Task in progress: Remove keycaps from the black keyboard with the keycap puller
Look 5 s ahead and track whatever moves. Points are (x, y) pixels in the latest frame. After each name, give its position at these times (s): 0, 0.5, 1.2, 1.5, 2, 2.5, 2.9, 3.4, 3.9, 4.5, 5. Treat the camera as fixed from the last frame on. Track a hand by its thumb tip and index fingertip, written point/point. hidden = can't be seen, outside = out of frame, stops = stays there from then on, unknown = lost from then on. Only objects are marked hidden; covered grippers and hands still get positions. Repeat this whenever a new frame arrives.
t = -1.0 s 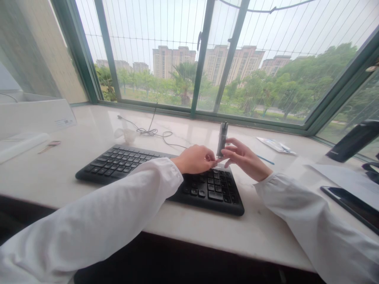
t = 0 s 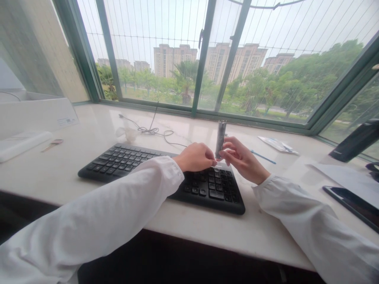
gray keycap puller with wire loops: (220, 141) (221, 143) (221, 144) (221, 142) (221, 142) (225, 145) (221, 143) (223, 142) (236, 145) stops
right hand: (220, 152)/(219, 145) (221, 153)/(220, 146) (218, 158)/(215, 154) (217, 160)/(215, 152) (218, 160)/(215, 149) (218, 164)/(220, 152) (216, 163)/(218, 150) (219, 151)/(221, 151) (228, 153)/(227, 152) (226, 160)/(230, 157) (224, 158)/(227, 156)

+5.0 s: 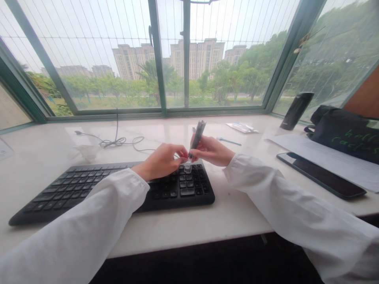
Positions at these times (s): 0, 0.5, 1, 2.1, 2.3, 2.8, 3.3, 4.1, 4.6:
gray keycap puller with wire loops: (197, 140) (191, 137) (191, 137) (191, 140) (191, 140) (190, 142) (191, 141) (213, 130) (226, 133)
left hand: (185, 159)/(188, 160) (185, 158)/(187, 160) (185, 159)/(187, 161) (188, 160)/(188, 161) (188, 160)/(187, 162) (189, 173)/(189, 162) (188, 204)/(194, 167) (185, 203)/(190, 159) (186, 192)/(190, 159)
right hand: (188, 154)/(193, 150) (186, 150)/(190, 148) (187, 149)/(190, 147) (186, 161)/(187, 154) (186, 161)/(188, 155) (185, 161)/(187, 156) (186, 159)/(188, 156) (188, 142)/(196, 144) (201, 131)/(203, 134)

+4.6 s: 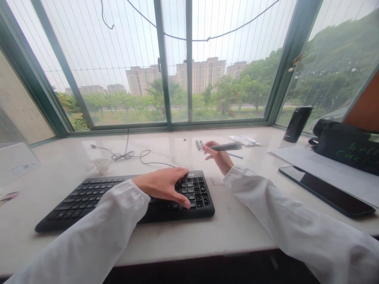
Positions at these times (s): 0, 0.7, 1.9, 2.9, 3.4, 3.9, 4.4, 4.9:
gray keycap puller with wire loops: (225, 148) (214, 143) (213, 156) (212, 157) (220, 149) (225, 145) (225, 146) (228, 144)
left hand: (188, 205)/(192, 172) (178, 157)/(177, 158) (186, 138)/(185, 136) (189, 140)/(188, 139) (189, 141)/(188, 140) (190, 142)/(188, 142) (192, 143)/(188, 141) (193, 141)/(191, 140)
right hand: (202, 146)/(205, 148) (203, 155)/(203, 155) (206, 157)/(203, 156) (205, 158)/(202, 157) (208, 151)/(206, 151) (211, 148)/(209, 147) stops

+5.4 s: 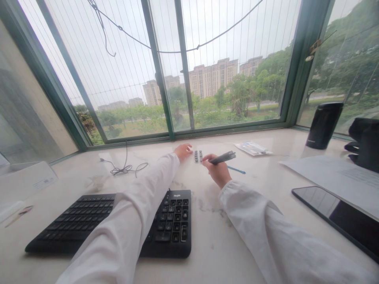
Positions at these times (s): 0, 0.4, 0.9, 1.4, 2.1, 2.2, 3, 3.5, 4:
gray keycap puller with wire loops: (221, 159) (219, 160) (219, 159) (219, 159) (207, 152) (209, 149) (184, 176) (186, 179) (184, 180)
left hand: (192, 151)/(191, 149) (192, 151)/(192, 149) (193, 151)/(192, 149) (193, 151)/(193, 149) (182, 147)/(185, 143) (177, 152)/(180, 148) (162, 190)/(162, 192) (164, 195)/(163, 197) (171, 202)/(171, 204)
right hand: (204, 163)/(203, 162) (203, 163)/(202, 162) (203, 163)/(201, 163) (202, 163)/(201, 162) (192, 161)/(196, 163) (192, 159)/(195, 162) (168, 200)/(180, 192) (168, 202)/(182, 197) (165, 204)/(182, 202)

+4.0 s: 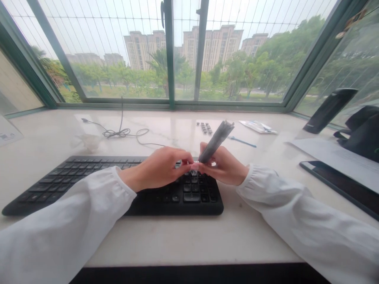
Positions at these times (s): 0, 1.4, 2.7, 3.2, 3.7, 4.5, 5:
gray keycap puller with wire loops: (214, 144) (209, 142) (216, 150) (211, 146) (214, 148) (193, 140) (190, 152)
left hand: (194, 167)/(190, 169) (189, 170)/(187, 176) (188, 175)/(187, 181) (191, 162)/(189, 163) (191, 167)/(188, 169) (192, 165)/(189, 168) (189, 166)/(190, 168)
right hand: (192, 167)/(208, 167) (192, 168)/(205, 169) (193, 168)/(201, 167) (190, 166)/(201, 167) (189, 169)/(199, 169) (193, 163)/(191, 168) (192, 164)/(193, 168)

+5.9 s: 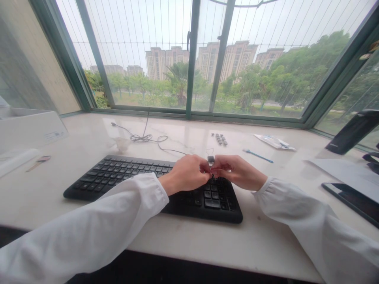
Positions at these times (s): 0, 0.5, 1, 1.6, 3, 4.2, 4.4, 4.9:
gray keycap puller with wire loops: (211, 162) (211, 162) (210, 162) (210, 154) (210, 149) (217, 151) (216, 152) (216, 154)
left hand: (210, 175)/(210, 176) (211, 175)/(209, 177) (209, 148)/(209, 170) (215, 154)/(210, 167) (220, 160)/(207, 167) (220, 170)/(214, 166) (220, 176)/(214, 171) (220, 178)/(216, 173)
right hand: (212, 172)/(216, 175) (212, 173)/(219, 175) (211, 174)/(220, 174) (212, 174)/(217, 175) (214, 177)/(215, 177) (218, 180)/(218, 181) (219, 180)/(217, 180) (216, 181)/(216, 181)

